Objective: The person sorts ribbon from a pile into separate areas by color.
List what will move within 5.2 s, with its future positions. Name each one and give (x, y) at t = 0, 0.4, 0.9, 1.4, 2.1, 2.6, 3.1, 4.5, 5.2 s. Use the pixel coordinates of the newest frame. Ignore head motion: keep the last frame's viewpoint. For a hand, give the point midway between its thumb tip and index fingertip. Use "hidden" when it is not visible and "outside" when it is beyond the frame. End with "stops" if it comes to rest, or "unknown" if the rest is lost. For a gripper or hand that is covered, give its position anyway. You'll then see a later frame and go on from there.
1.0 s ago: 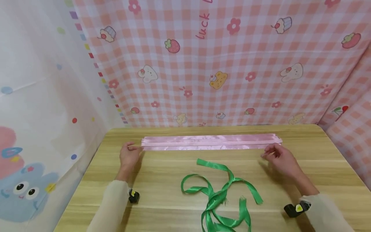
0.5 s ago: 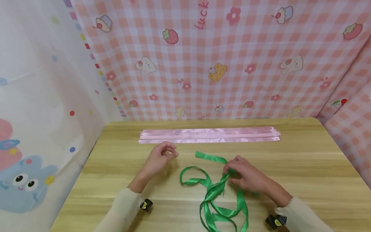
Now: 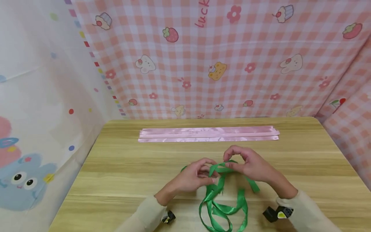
green satin ribbon: (219, 185) (210, 159) (211, 154) (211, 156) (211, 161) (213, 151) (211, 153) stops
left hand: (214, 169) (203, 156) (172, 147) (155, 151) (138, 155) (143, 147) (144, 147) (140, 147) (171, 156)
right hand: (223, 161) (245, 144) (252, 146) (257, 147) (281, 151) (281, 145) (273, 147) (273, 145) (228, 168)

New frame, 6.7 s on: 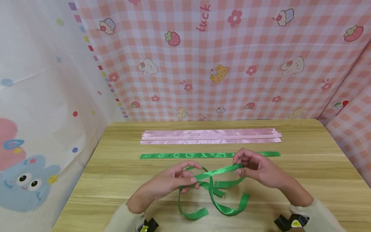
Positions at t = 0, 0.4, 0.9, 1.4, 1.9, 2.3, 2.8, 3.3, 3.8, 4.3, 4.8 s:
green satin ribbon: (212, 173) (212, 165) (209, 160) (208, 158) (210, 158) (209, 157) (209, 156) (212, 155) (210, 159) stops
left hand: (198, 172) (180, 161) (165, 156) (152, 153) (140, 154) (135, 154) (133, 152) (137, 153) (141, 153) stops
right hand: (233, 166) (244, 160) (253, 156) (262, 151) (270, 149) (277, 148) (282, 148) (283, 147) (277, 152) stops

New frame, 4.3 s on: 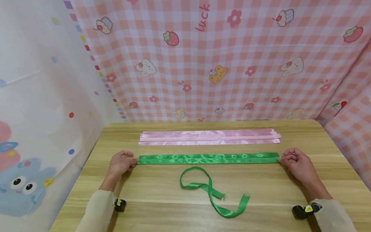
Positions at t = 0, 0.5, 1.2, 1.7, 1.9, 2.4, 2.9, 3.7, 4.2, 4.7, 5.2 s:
green satin ribbon: (209, 179) (209, 179) (209, 179) (209, 179) (209, 179) (210, 178) (215, 171) (222, 167) (203, 168) (207, 170) (209, 173)
left hand: (138, 155) (138, 155) (138, 153) (167, 160) (177, 164) (183, 168) (178, 164) (163, 164) (150, 163) (141, 165) (137, 168)
right hand: (276, 155) (277, 154) (279, 149) (244, 155) (225, 167) (207, 175) (215, 167) (232, 159) (241, 159) (260, 163) (276, 166)

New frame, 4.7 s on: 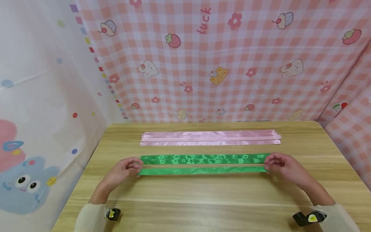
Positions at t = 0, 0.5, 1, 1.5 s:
left hand: (143, 165) (138, 168) (135, 164) (136, 161)
right hand: (261, 163) (276, 167) (288, 164) (282, 160)

